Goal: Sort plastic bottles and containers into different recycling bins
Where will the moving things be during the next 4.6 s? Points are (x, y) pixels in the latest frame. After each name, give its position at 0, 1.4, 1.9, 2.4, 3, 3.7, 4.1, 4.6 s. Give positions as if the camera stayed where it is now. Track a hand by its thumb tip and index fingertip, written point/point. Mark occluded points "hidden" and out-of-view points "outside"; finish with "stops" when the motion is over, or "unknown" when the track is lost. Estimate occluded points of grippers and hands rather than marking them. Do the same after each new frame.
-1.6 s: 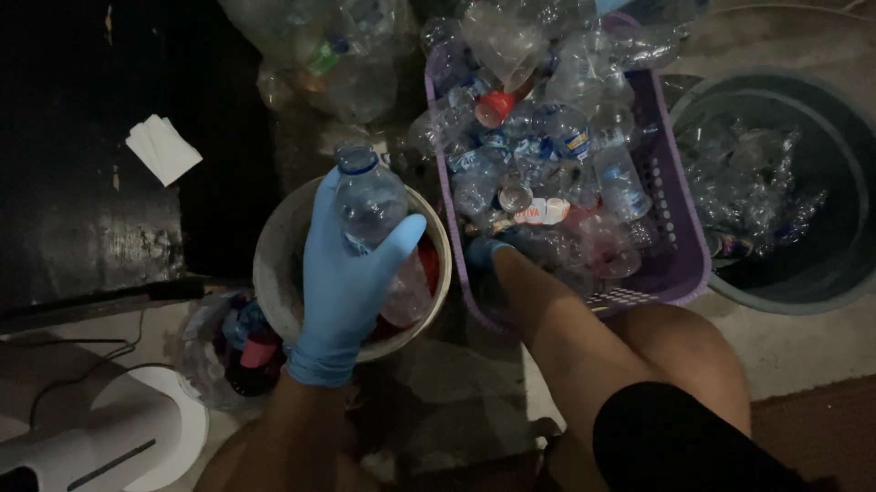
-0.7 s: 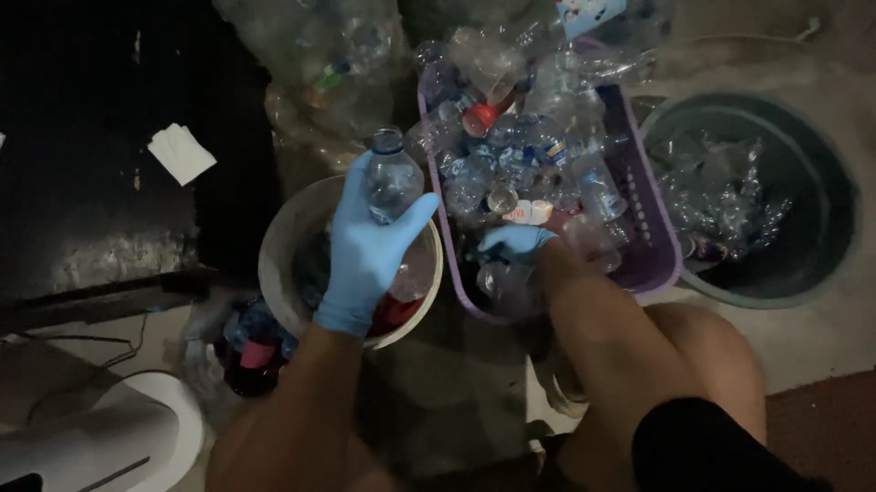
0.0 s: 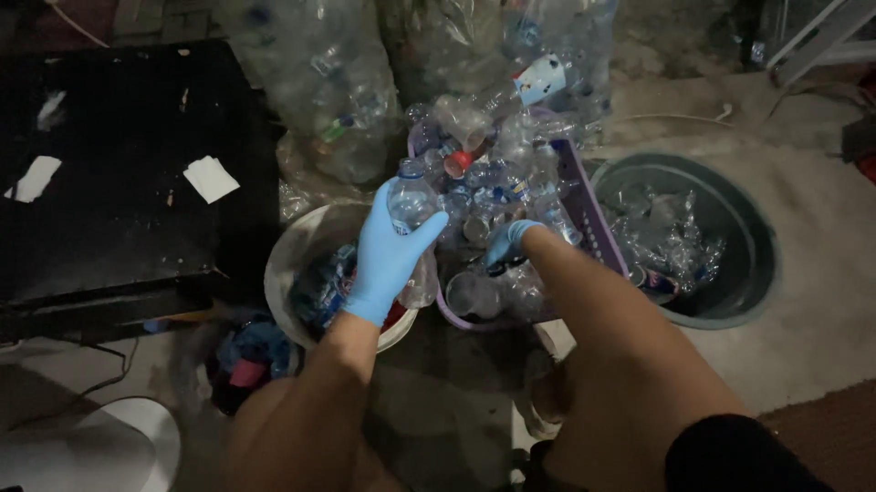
clear plastic bottle with blue neck ring: (415, 230) (465, 259) (463, 251) (447, 246) (375, 208) (341, 207) (348, 214) (348, 216)
dark-handled scissors: (479, 261) (558, 187) (478, 197) (466, 208) (468, 221) (418, 276) stops
blue and yellow bottle label: hidden (460, 237) (456, 223) (438, 219) (370, 180) (330, 179) (349, 197) (349, 194)
left hand: (461, 212)/(411, 176) (472, 213)/(457, 208) (445, 191)/(455, 187) (423, 195)/(434, 181) (344, 170)/(360, 146) (307, 173)/(321, 141) (337, 185)/(333, 143) (342, 185)/(338, 149)
right hand: (496, 275)/(505, 272) (550, 205)/(555, 161) (478, 226)/(470, 186) (463, 228)/(460, 194) (457, 236)/(439, 222) (416, 290)/(387, 284) stops

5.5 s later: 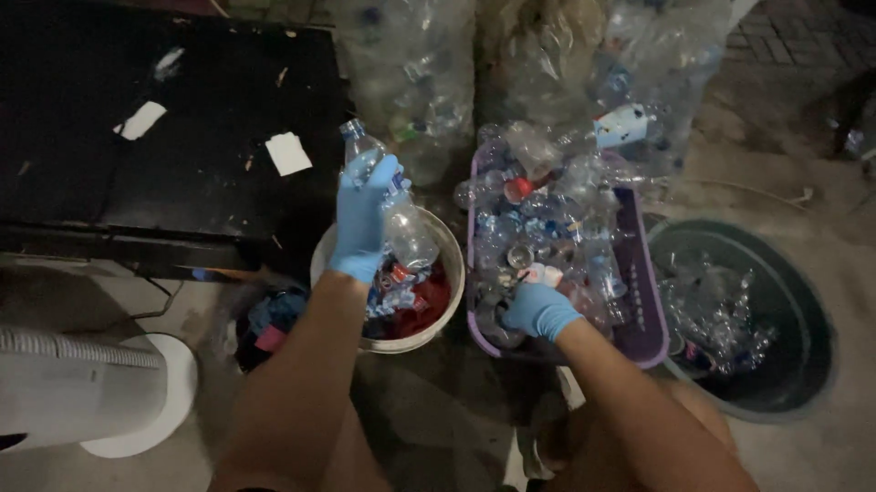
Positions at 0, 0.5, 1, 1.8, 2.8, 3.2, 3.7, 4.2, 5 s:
clear plastic bottle with blue neck ring: (390, 201) (395, 204) (398, 209) (399, 208) (486, 241) stops
dark-handled scissors: (509, 303) (498, 306) (481, 313) (482, 314) (505, 339) (505, 339) (505, 339) (505, 339) hidden
blue and yellow bottle label: (394, 186) (402, 187) (405, 195) (407, 197) (488, 226) (491, 226) (493, 229) (493, 221) (494, 219)
left hand: (389, 160)/(381, 157) (401, 163)/(386, 155) (406, 170)/(390, 161) (410, 171)/(395, 158) (499, 254)/(456, 201) (491, 248)/(467, 233) (473, 231)/(463, 234) (462, 220)/(458, 213) (471, 220)/(462, 211)
right hand: (516, 313)/(523, 306) (495, 318)/(502, 317) (487, 324)/(490, 322) (491, 317)/(494, 320) (469, 279)/(487, 225) (464, 281)/(491, 226) (458, 278)/(493, 215) (477, 267)/(516, 199) (477, 264)/(500, 202)

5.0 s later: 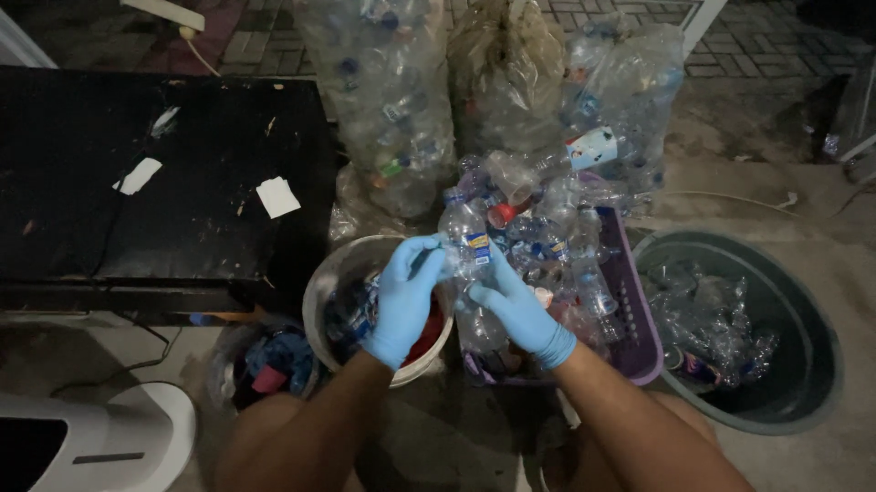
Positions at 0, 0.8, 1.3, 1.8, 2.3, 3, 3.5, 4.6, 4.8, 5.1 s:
clear plastic bottle with blue neck ring: (469, 269) (458, 267) (464, 257) (461, 256) (460, 256) (463, 257) (471, 250) (472, 256) stops
blue and yellow bottle label: (472, 247) (435, 256) (432, 247) (434, 247) (429, 253) (435, 251) stops
left hand: (450, 250)/(442, 242) (427, 244)/(420, 241) (444, 250)/(432, 236) (444, 248)/(431, 242) (427, 242)/(426, 238) (431, 239)/(430, 234) (432, 238)/(429, 232) (436, 247)/(432, 244) (437, 246)/(436, 242) (437, 245)/(433, 236)
right hand: (459, 291)/(477, 231) (446, 317)/(473, 241) (453, 303)/(474, 241) (455, 300)/(469, 241) (456, 299)/(475, 233) (462, 292)/(478, 223) (480, 277)/(491, 218) (473, 276)/(490, 231) stops

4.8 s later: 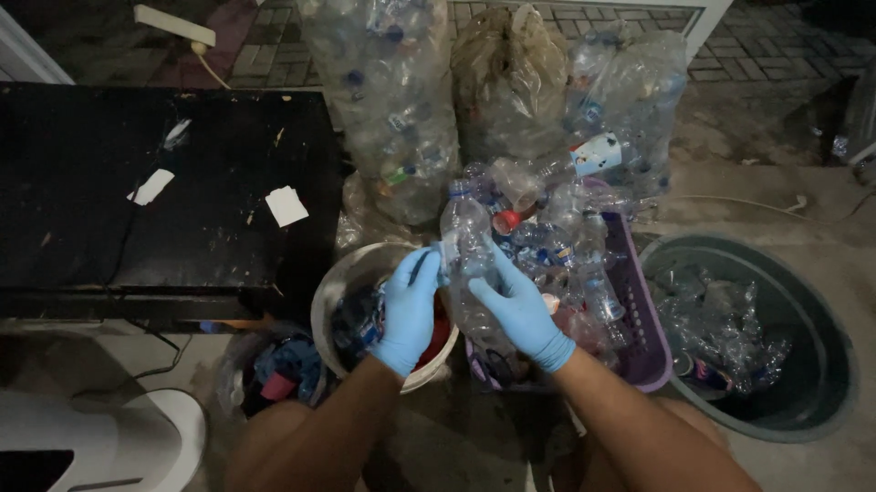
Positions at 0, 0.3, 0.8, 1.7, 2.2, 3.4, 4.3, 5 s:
clear plastic bottle with blue neck ring: (469, 262) (468, 268) (467, 269) (469, 265) (468, 271) (455, 268) (435, 322) (440, 285)
blue and yellow bottle label: (442, 260) (438, 257) (440, 261) (441, 268) (439, 265) (378, 291) hidden hidden
left hand: (435, 253)/(434, 249) (435, 252)/(431, 243) (438, 252)/(438, 242) (441, 251)/(440, 243) (442, 255)/(444, 244) (380, 285)/(372, 284) (405, 259)/(425, 249) (449, 239)/(438, 231)
right hand: (472, 283)/(487, 238) (469, 287)/(483, 238) (471, 285)/(478, 240) (472, 282)/(478, 240) (476, 285)/(477, 244) (461, 278)/(465, 263) (480, 331)/(416, 351) (432, 305)/(432, 301)

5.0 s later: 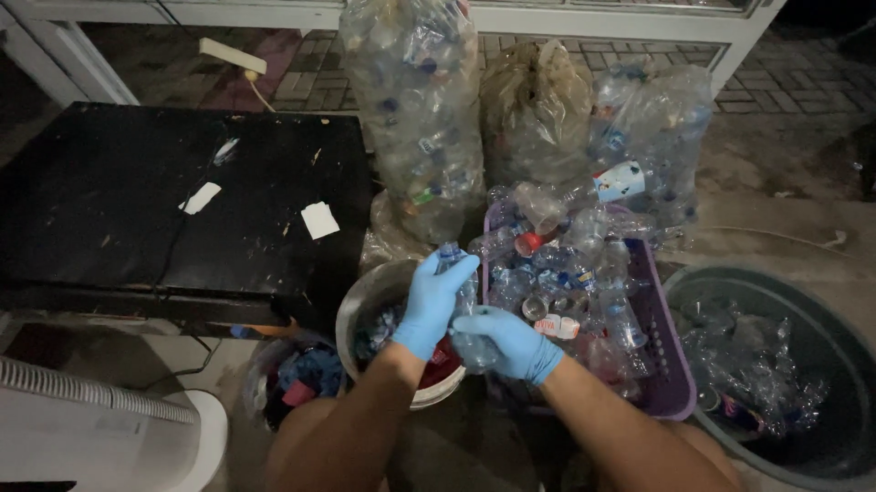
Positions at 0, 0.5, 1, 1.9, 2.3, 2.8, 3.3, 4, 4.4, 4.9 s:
clear plastic bottle with blue neck ring: (467, 307) (465, 295) (471, 320) (469, 290) (462, 293) (465, 297) (465, 289) (460, 290) (460, 289) (456, 296)
left hand: (478, 264)/(467, 255) (478, 272)/(464, 266) (471, 269)/(474, 261) (482, 268)/(474, 263) (476, 271)/(468, 272) (476, 281)/(469, 282) (477, 265)/(474, 260) (468, 261)/(463, 266) (461, 245)/(454, 258) (463, 261)/(456, 267)
right hand: (458, 326)/(459, 323) (456, 320)/(471, 300) (451, 324)/(454, 329) (447, 310)/(452, 308) (460, 314)/(466, 313) (468, 315)/(471, 319) (456, 308)/(478, 286) (464, 317)/(465, 296) (452, 331)/(463, 316) (459, 323)/(465, 321)

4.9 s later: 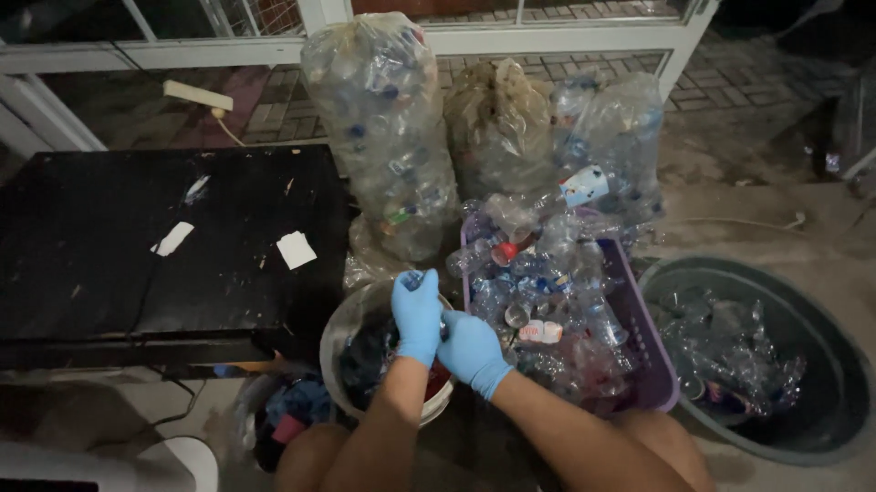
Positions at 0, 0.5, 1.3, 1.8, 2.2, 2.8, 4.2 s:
clear plastic bottle with blue neck ring: (430, 309) (457, 293) (476, 319) (465, 321) (462, 328) (468, 330) (479, 327)
crumpled clear plastic container: hidden (562, 263) (801, 373) (747, 391) hidden hidden hidden
left hand: (434, 274)/(428, 280) (474, 291)/(449, 280) (483, 327)/(463, 319) (479, 328)/(463, 311) (477, 336)/(461, 325) (483, 337)/(467, 323) (491, 333)/(472, 319)
right hand: (435, 335)/(441, 333) (553, 279)/(555, 274) (819, 372)/(803, 380) (768, 392)/(762, 410) (774, 428)/(764, 450) (744, 421)/(745, 413) (595, 312)/(607, 298)

